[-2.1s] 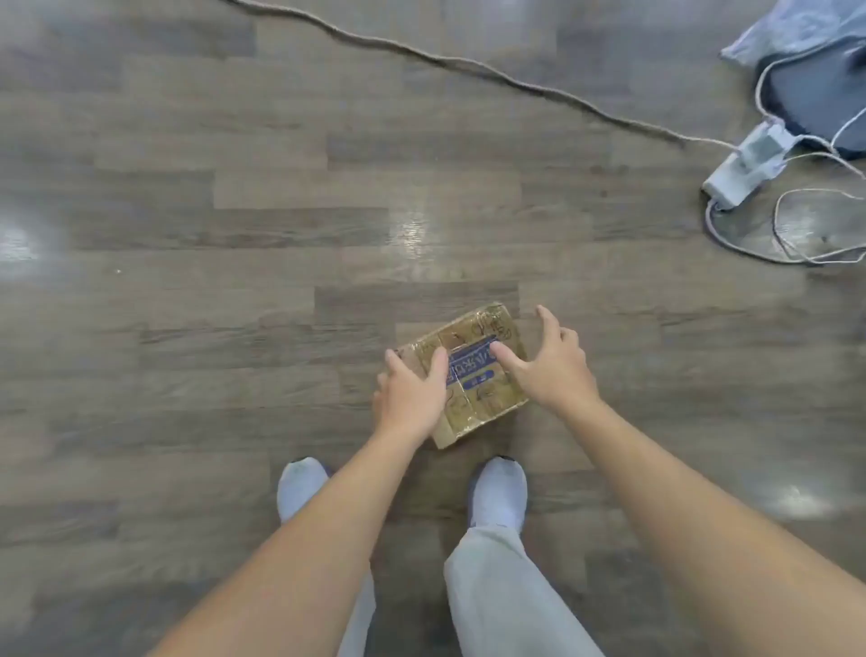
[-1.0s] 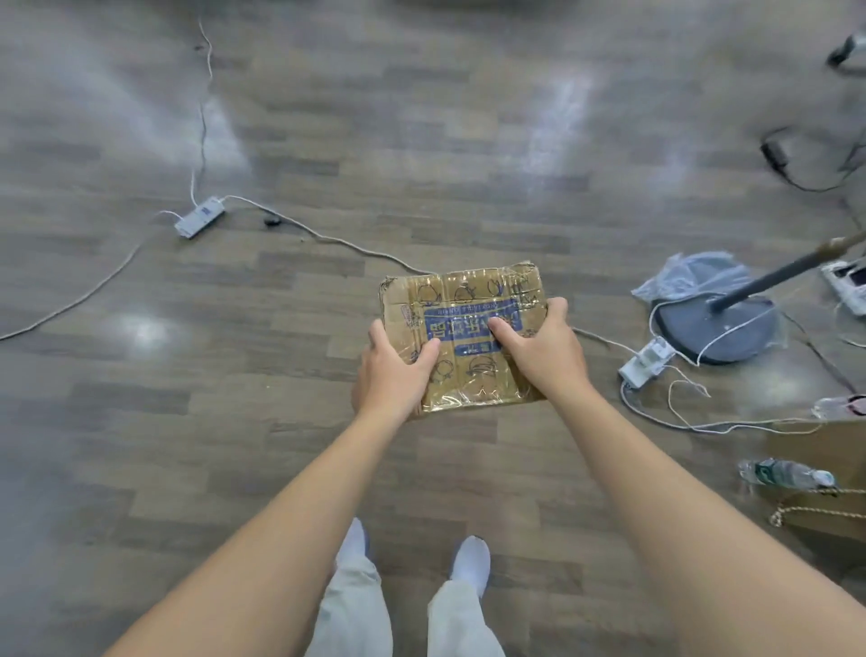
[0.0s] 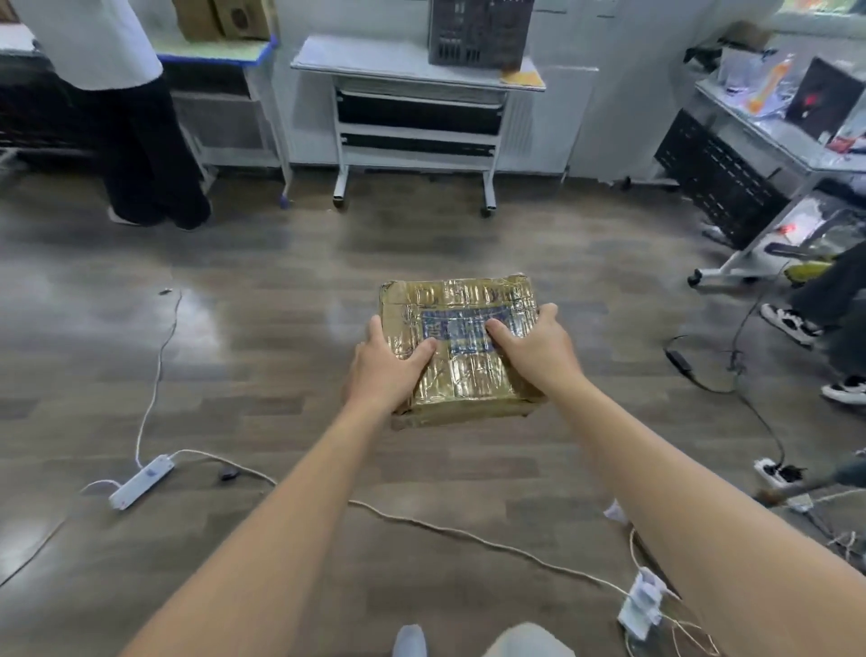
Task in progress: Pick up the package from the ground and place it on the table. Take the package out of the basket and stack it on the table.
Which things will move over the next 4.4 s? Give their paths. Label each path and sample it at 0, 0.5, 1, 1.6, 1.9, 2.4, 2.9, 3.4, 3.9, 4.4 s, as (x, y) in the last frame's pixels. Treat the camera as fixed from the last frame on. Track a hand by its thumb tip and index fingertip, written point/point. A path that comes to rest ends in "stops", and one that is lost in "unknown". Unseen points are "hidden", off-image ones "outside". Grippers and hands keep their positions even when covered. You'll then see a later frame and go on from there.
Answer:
taped cardboard box with blue print: (460, 348) (441, 206) (441, 112) (457, 32) (473, 8) outside outside outside outside outside
left hand: (432, 333)/(377, 311) (424, 173)/(391, 169) (427, 78)/(403, 79) (444, 1)/(426, 1) outside outside outside outside stops
right hand: (491, 315)/(535, 308) (462, 167)/(487, 176) (457, 72)/(478, 82) outside/(487, 8) outside outside outside outside outside outside

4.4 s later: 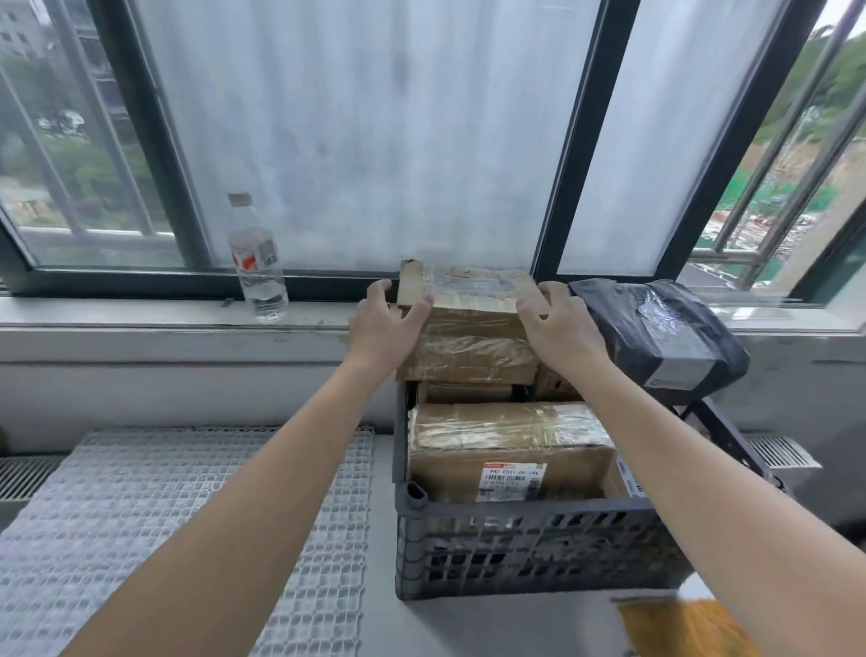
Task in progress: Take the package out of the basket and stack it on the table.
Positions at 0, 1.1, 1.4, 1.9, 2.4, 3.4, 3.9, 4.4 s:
flat wide cardboard box with white label: (511, 454) (530, 447) (554, 423) (517, 354) (462, 364) (113, 428) (113, 467) (146, 471)
left hand: (429, 291)/(388, 282) (496, 459)/(479, 382) (537, 421)/(501, 347) (469, 315)/(451, 305) (403, 310)/(373, 303) (33, 467)/(26, 453) (66, 506)/(14, 486) (107, 508)/(53, 495)
right hand: (525, 294)/(541, 282) (557, 462)/(547, 391) (590, 407)/(579, 330) (595, 346)/(595, 301) (543, 343)/(546, 310) (222, 435)/(308, 364) (190, 463)/(258, 443) (199, 466)/(228, 476)

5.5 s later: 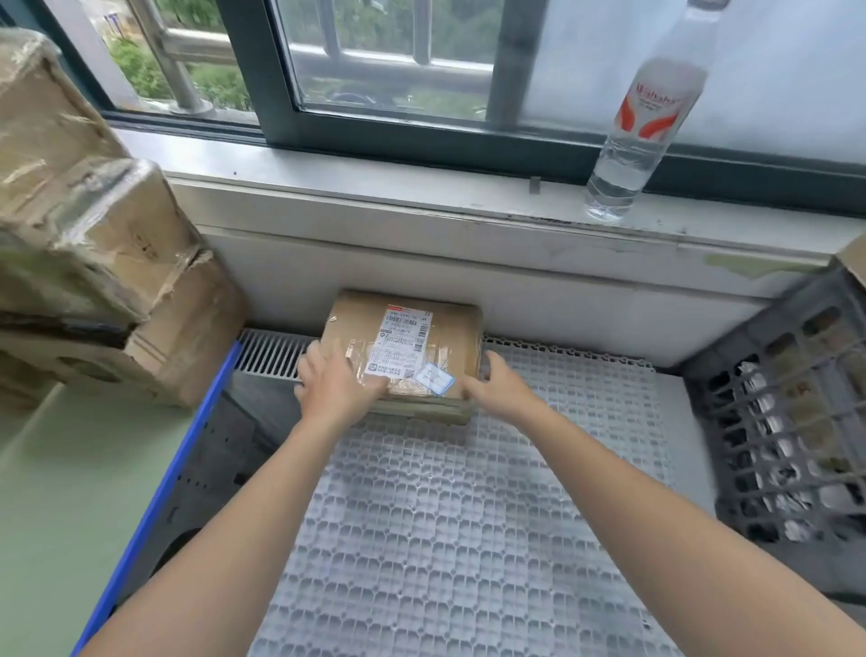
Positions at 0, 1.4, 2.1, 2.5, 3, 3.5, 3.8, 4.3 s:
taped cardboard box with blue print: (855, 257) outside outside (803, 264) (721, 279) (638, 292) (583, 355) (571, 380)
left hand: (387, 376)/(341, 342) outside outside outside outside (714, 350)/(597, 332) (601, 412)/(540, 366) (565, 420)/(546, 387)
right hand: (461, 376)/(480, 353) outside outside outside outside outside (755, 427)/(771, 407) (655, 415)/(640, 434)

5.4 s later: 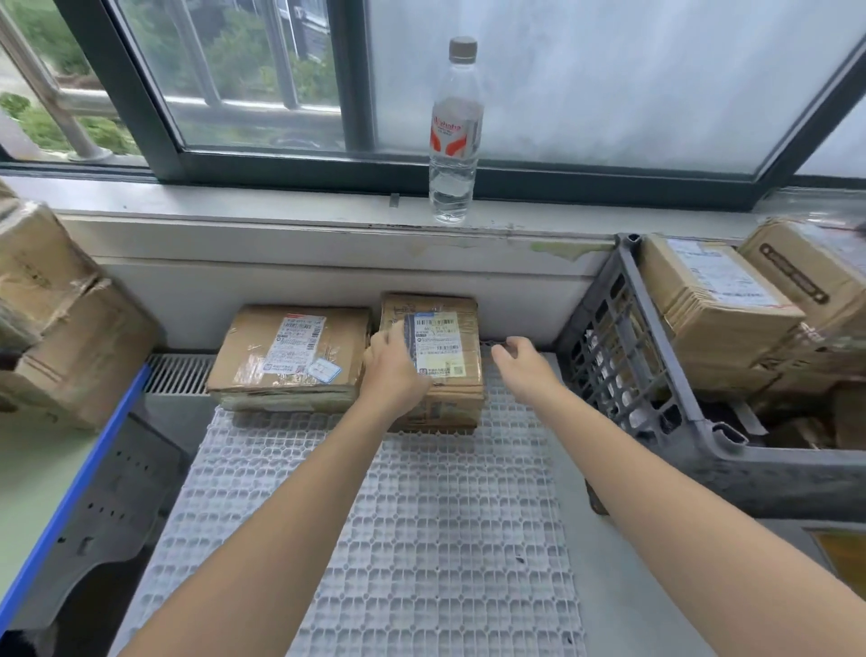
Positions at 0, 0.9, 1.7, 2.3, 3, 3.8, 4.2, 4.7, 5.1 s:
taped cardboard box with blue print: (433, 359) (439, 389) stops
small brown box with white label: (714, 306) (714, 306) (716, 281) (714, 201) (489, 245) (437, 318) (435, 322) (427, 323) (427, 323)
left hand: (424, 379)/(397, 320) (689, 319)/(660, 234) (740, 298)/(709, 295) (713, 237)/(662, 220) (458, 282)/(445, 258) (405, 327)/(391, 318) (417, 324)/(394, 297) (549, 280)/(516, 232) (702, 280)/(658, 229)
right hand: (496, 342)/(508, 336) (747, 273)/(736, 257) (796, 284)/(793, 285) (790, 236)/(797, 234) (524, 256)/(539, 263) (454, 313)/(469, 322) (462, 316)/(488, 301) (578, 272)/(602, 238) (719, 273)/(740, 235)

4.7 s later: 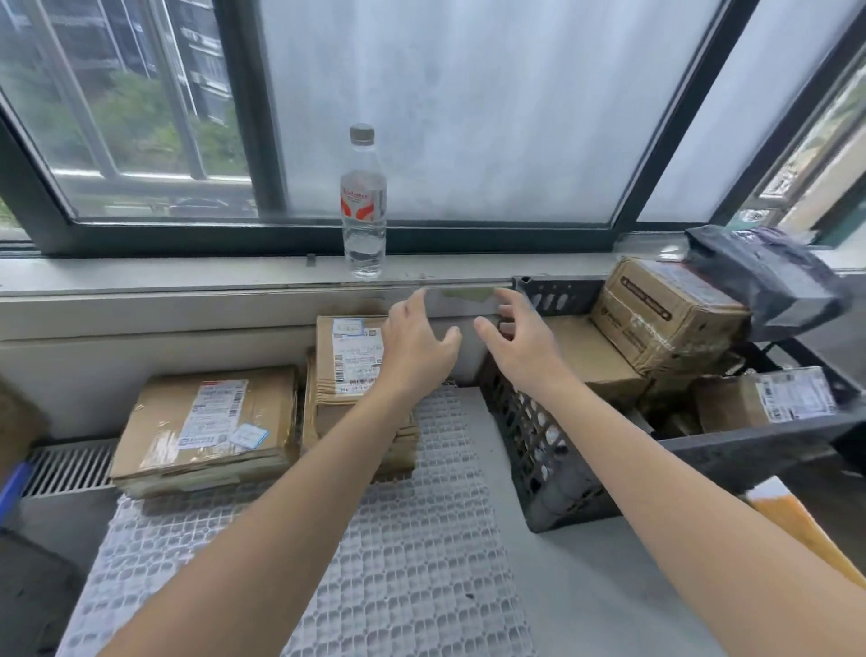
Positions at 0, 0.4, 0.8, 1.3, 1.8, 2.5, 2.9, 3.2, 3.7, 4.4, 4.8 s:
orange and brown box with handwritten label: (667, 316) (667, 316) (667, 316) (645, 307) (637, 310) (617, 268) (593, 253) (506, 286) (462, 383) (461, 388) (475, 407)
left hand: (457, 324)/(425, 285) (574, 313)/(537, 274) (673, 314)/(632, 281) (689, 305)/(652, 287) (661, 308)/(638, 303) (648, 285)/(612, 259) (612, 277)/(587, 239) (513, 304)/(483, 281) (458, 398)/(446, 382) (484, 390)/(454, 361) (502, 360)/(473, 307)
right hand: (480, 315)/(496, 285) (585, 306)/(597, 275) (693, 295)/(694, 267) (705, 317)/(699, 303) (717, 297)/(713, 279) (688, 273)/(696, 256) (655, 247)/(660, 249) (562, 276)/(565, 275) (495, 392)/(514, 365) (478, 379)/(483, 355) (528, 326)/(531, 294)

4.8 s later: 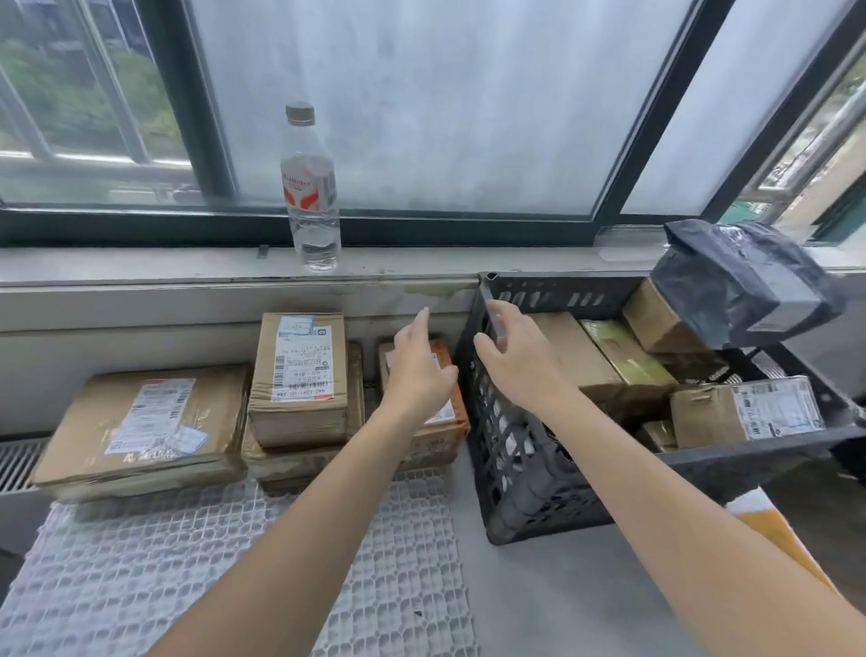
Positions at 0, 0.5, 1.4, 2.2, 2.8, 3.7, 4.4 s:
dark gray plastic mailer bag: (747, 282) (747, 282) (707, 287) (670, 287) (518, 295) (435, 328) (323, 405)
left hand: (451, 366)/(423, 307) (611, 338)/(578, 273) (787, 313)/(732, 273) (744, 298)/(697, 276) (576, 340)/(534, 318) (382, 368)/(372, 367) (279, 427)/(253, 412)
right hand: (476, 330)/(484, 294) (645, 317)/(657, 276) (796, 279)/(822, 273) (792, 249)/(789, 241) (628, 278)/(628, 278) (458, 331)/(454, 327) (336, 385)/(338, 377)

